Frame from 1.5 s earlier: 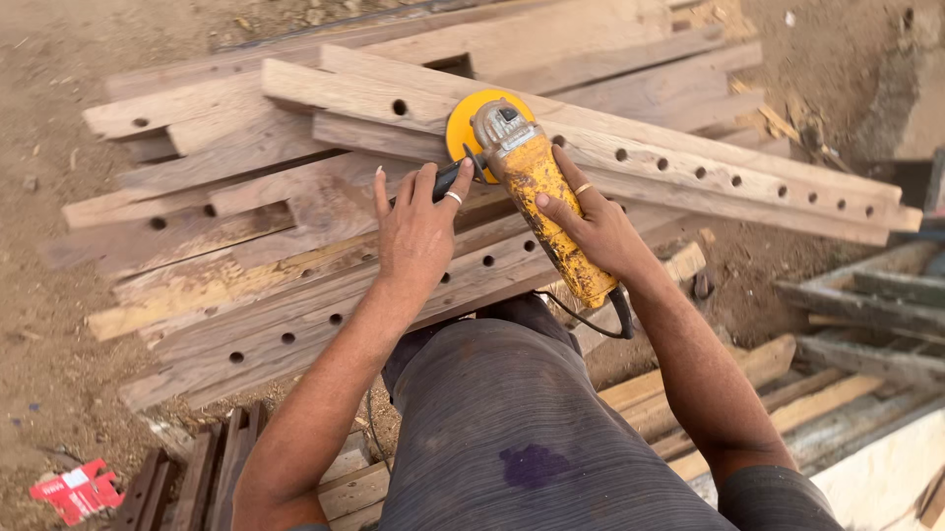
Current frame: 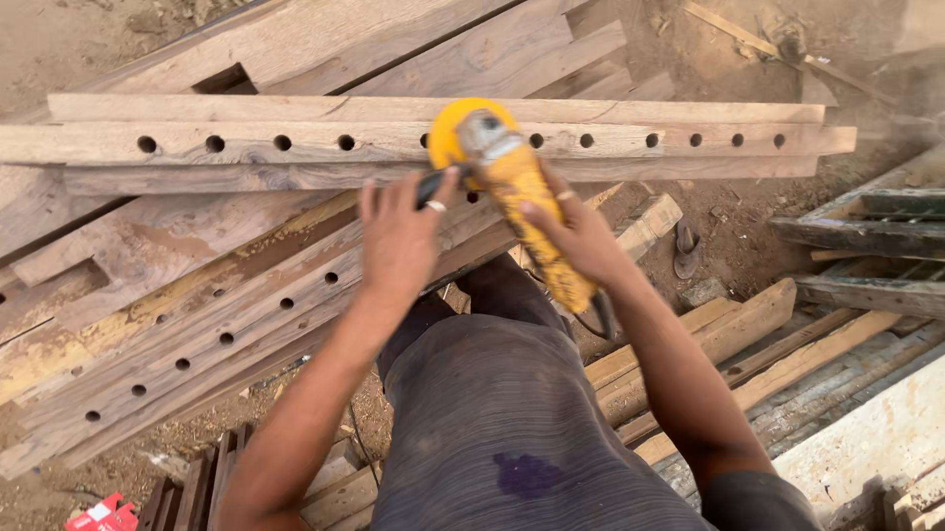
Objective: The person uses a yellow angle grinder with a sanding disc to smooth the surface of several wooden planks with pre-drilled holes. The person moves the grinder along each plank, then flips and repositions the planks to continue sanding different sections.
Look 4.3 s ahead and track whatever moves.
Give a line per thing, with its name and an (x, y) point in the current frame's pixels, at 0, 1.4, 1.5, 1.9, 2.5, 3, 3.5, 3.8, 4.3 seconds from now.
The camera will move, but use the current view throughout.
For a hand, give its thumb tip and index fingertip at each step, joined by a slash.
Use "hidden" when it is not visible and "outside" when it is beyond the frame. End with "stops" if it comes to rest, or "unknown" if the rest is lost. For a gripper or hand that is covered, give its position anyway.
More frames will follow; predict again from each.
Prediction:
yellow angle grinder: (517, 192) (807, 191) (826, 197) (864, 239) (606, 170) (492, 152) (727, 195) (808, 219) (862, 332)
left hand: (419, 216)/(448, 170) (696, 204)/(750, 166) (718, 204)/(772, 170) (782, 206)/(836, 185) (521, 186)/(552, 140) (418, 194)/(421, 146) (633, 208)/(675, 169) (707, 210)/(760, 179) (645, 197)/(679, 99)
right hand: (532, 214)/(547, 168) (824, 211)/(838, 169) (844, 216)/(859, 178) (880, 253)/(883, 217) (618, 191)/(634, 149) (514, 169)/(520, 108) (738, 226)/(759, 183) (809, 244)/(845, 206) (823, 345)/(869, 334)

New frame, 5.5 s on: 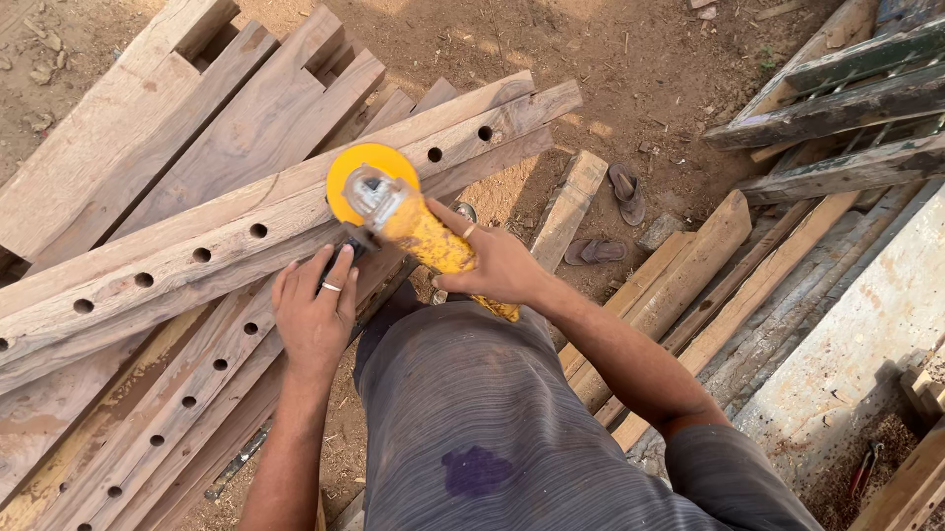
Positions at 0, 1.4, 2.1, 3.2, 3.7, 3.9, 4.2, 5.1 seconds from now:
yellow angle grinder: (413, 226) (548, 194) (348, 258) (544, 193) (597, 192) (643, 204) (615, 199) (368, 266)
left hand: (357, 269)/(348, 245) (470, 223)/(490, 182) (307, 326)/(297, 292) (469, 233)/(490, 193) (517, 221)/(545, 179) (556, 211)/(593, 178) (530, 208)/(565, 176) (324, 336)/(313, 303)
right hand: (439, 284)/(436, 195) (557, 221)/(577, 164) (367, 293)/(354, 226) (559, 218)/(573, 160) (610, 214)/(628, 159) (649, 224)/(673, 176) (625, 224)/(649, 178) (394, 307)/(380, 232)

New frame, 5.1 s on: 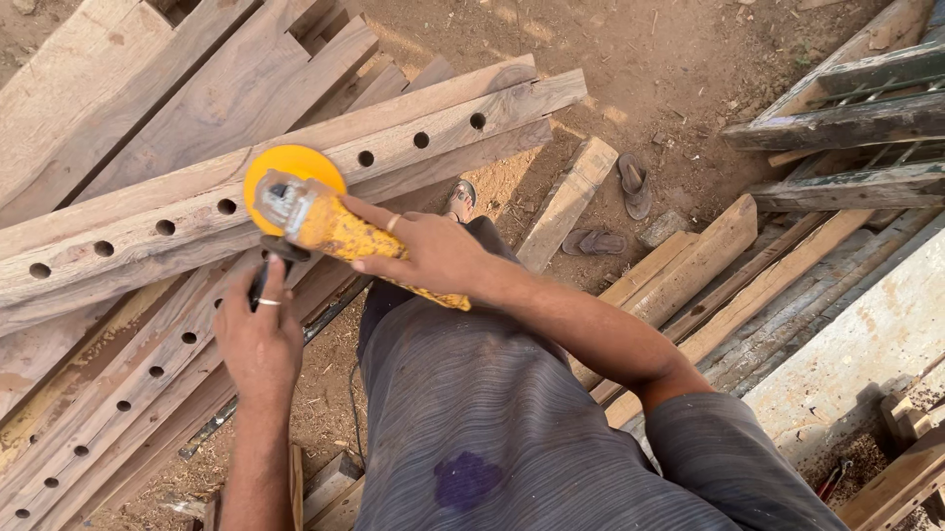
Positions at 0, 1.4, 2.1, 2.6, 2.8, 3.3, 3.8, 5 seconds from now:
yellow angle grinder: (337, 226) (271, 266) (109, 311) (364, 224) (446, 212) (312, 235) (206, 254) (40, 292)
left hand: (287, 294)/(276, 259) (188, 295)/(197, 256) (66, 349)/(35, 319) (294, 230)/(304, 192) (391, 192)/(406, 159) (246, 240)/(253, 194) (133, 266)/(133, 221) outside
right hand: (358, 269)/(350, 190) (289, 280)/(297, 219) (113, 339)/(124, 269) (378, 244)/(400, 192) (448, 223)/(475, 180) (307, 253)/(330, 198) (199, 275)/(234, 216) (34, 316)/(53, 248)

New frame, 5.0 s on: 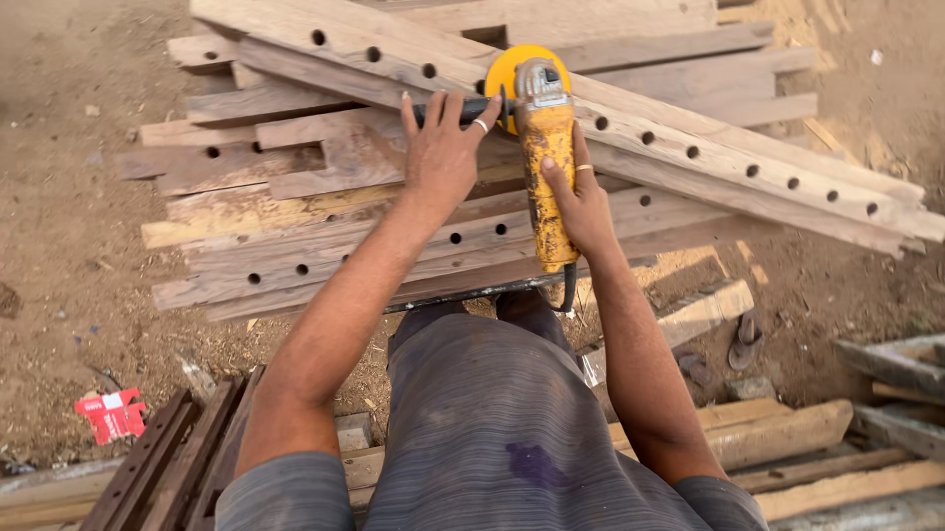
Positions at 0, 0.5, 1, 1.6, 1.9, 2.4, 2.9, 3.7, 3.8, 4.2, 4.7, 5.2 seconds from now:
yellow angle grinder: (545, 148) (378, 105) (256, 63) (244, 69) (338, 153) (311, 171) (236, 153) (448, 186) (473, 196) (572, 228) (701, 268) (697, 271)
left hand: (461, 142)/(495, 101) (301, 120)/(315, 70) (187, 90)/(188, 38) (179, 103)/(180, 52) (269, 175)/(277, 136) (238, 199)/(247, 158) (179, 194)/(175, 152) (367, 194)/(395, 159) (391, 197)/(422, 163) (496, 215)/(532, 191) (631, 236)/(673, 223) (631, 237)/(671, 231)
right hand: (549, 164)/(580, 124) (376, 117)/(403, 66) (244, 67)/(267, 15) (232, 71)/(250, 17) (341, 164)/(369, 123) (308, 191)/(339, 137) (230, 172)/(264, 118) (448, 204)/(481, 166) (470, 211)/(503, 173) (574, 244)/(602, 214) (703, 286)/(724, 265) (694, 293)/(715, 271)

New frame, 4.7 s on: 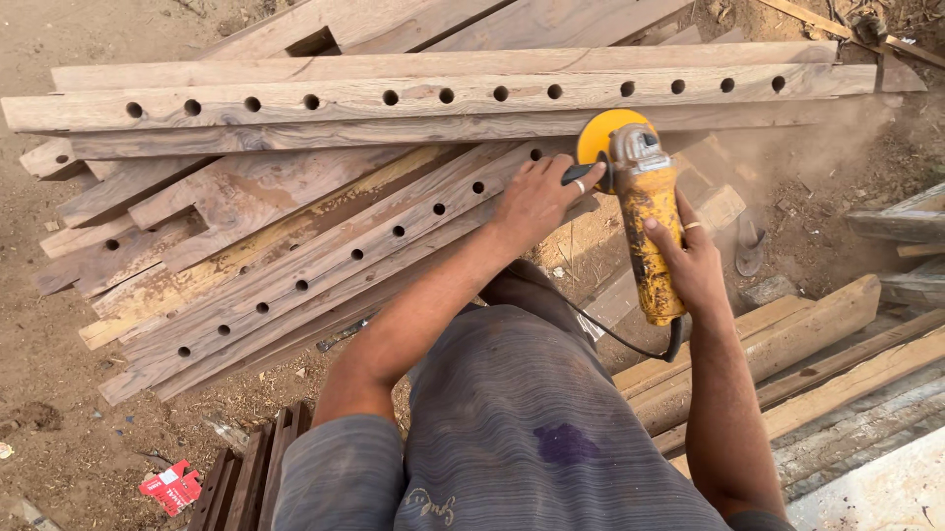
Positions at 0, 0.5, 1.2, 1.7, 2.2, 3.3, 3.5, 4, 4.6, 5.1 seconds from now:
yellow angle grinder: (645, 207) (641, 211) (379, 206) (233, 200) (140, 207) (227, 206) (238, 205) (261, 206) (554, 215) (590, 222)
left hand: (563, 191)/(601, 166) (561, 192)/(602, 175) (301, 221)/(325, 187) (168, 235)/(173, 197) (78, 251)/(74, 213) (169, 228)/(175, 190) (171, 225)/(181, 188) (194, 236)/(195, 199) (477, 218)/(503, 185) (512, 205)/(549, 179)
right hand: (650, 226)/(674, 194) (641, 236)/(666, 203) (379, 231)/(414, 187) (234, 225)/(269, 174) (133, 230)/(175, 175) (200, 218)/(239, 174) (222, 216)/(261, 173) (246, 241)/(294, 181) (553, 245)/(591, 206) (588, 243)/(626, 212)

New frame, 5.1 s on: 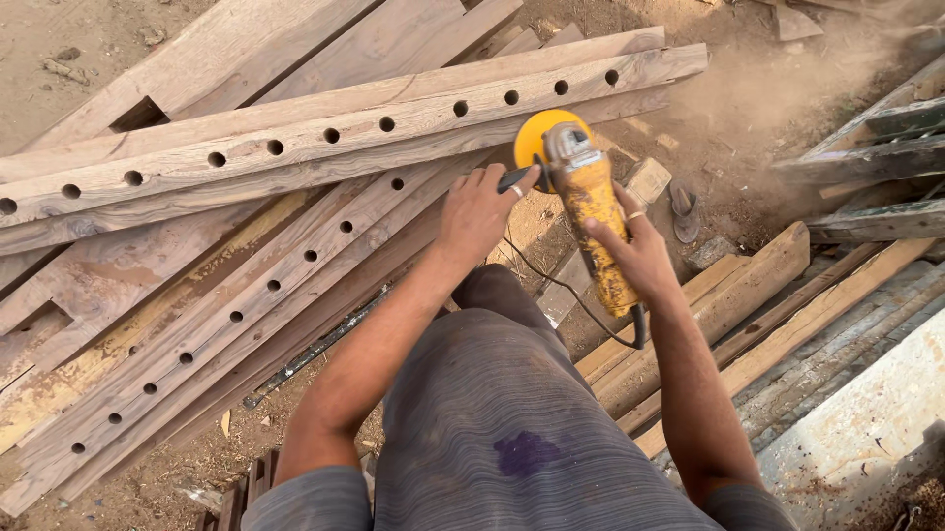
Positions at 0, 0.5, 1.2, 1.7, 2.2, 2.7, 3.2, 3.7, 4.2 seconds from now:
yellow angle grinder: (585, 202) (446, 211) (699, 178) (756, 169) (740, 179) (575, 189) (500, 214) (509, 202) (209, 177)
left hand: (504, 202)/(536, 169) (388, 261)/(385, 225) (605, 201)/(641, 164) (655, 173)/(704, 140) (646, 181)/(696, 146) (500, 229)/(521, 190) (441, 264)/(442, 231) (442, 259)/(426, 224) (168, 285)/(115, 263)
right hand: (588, 223)/(618, 184) (464, 253)/(471, 187) (707, 207)/(726, 162) (759, 196)/(785, 162) (744, 206)/(766, 175) (590, 220)/(601, 165) (517, 273)/(526, 177) (523, 250)/(542, 160) (278, 220)/(253, 111)

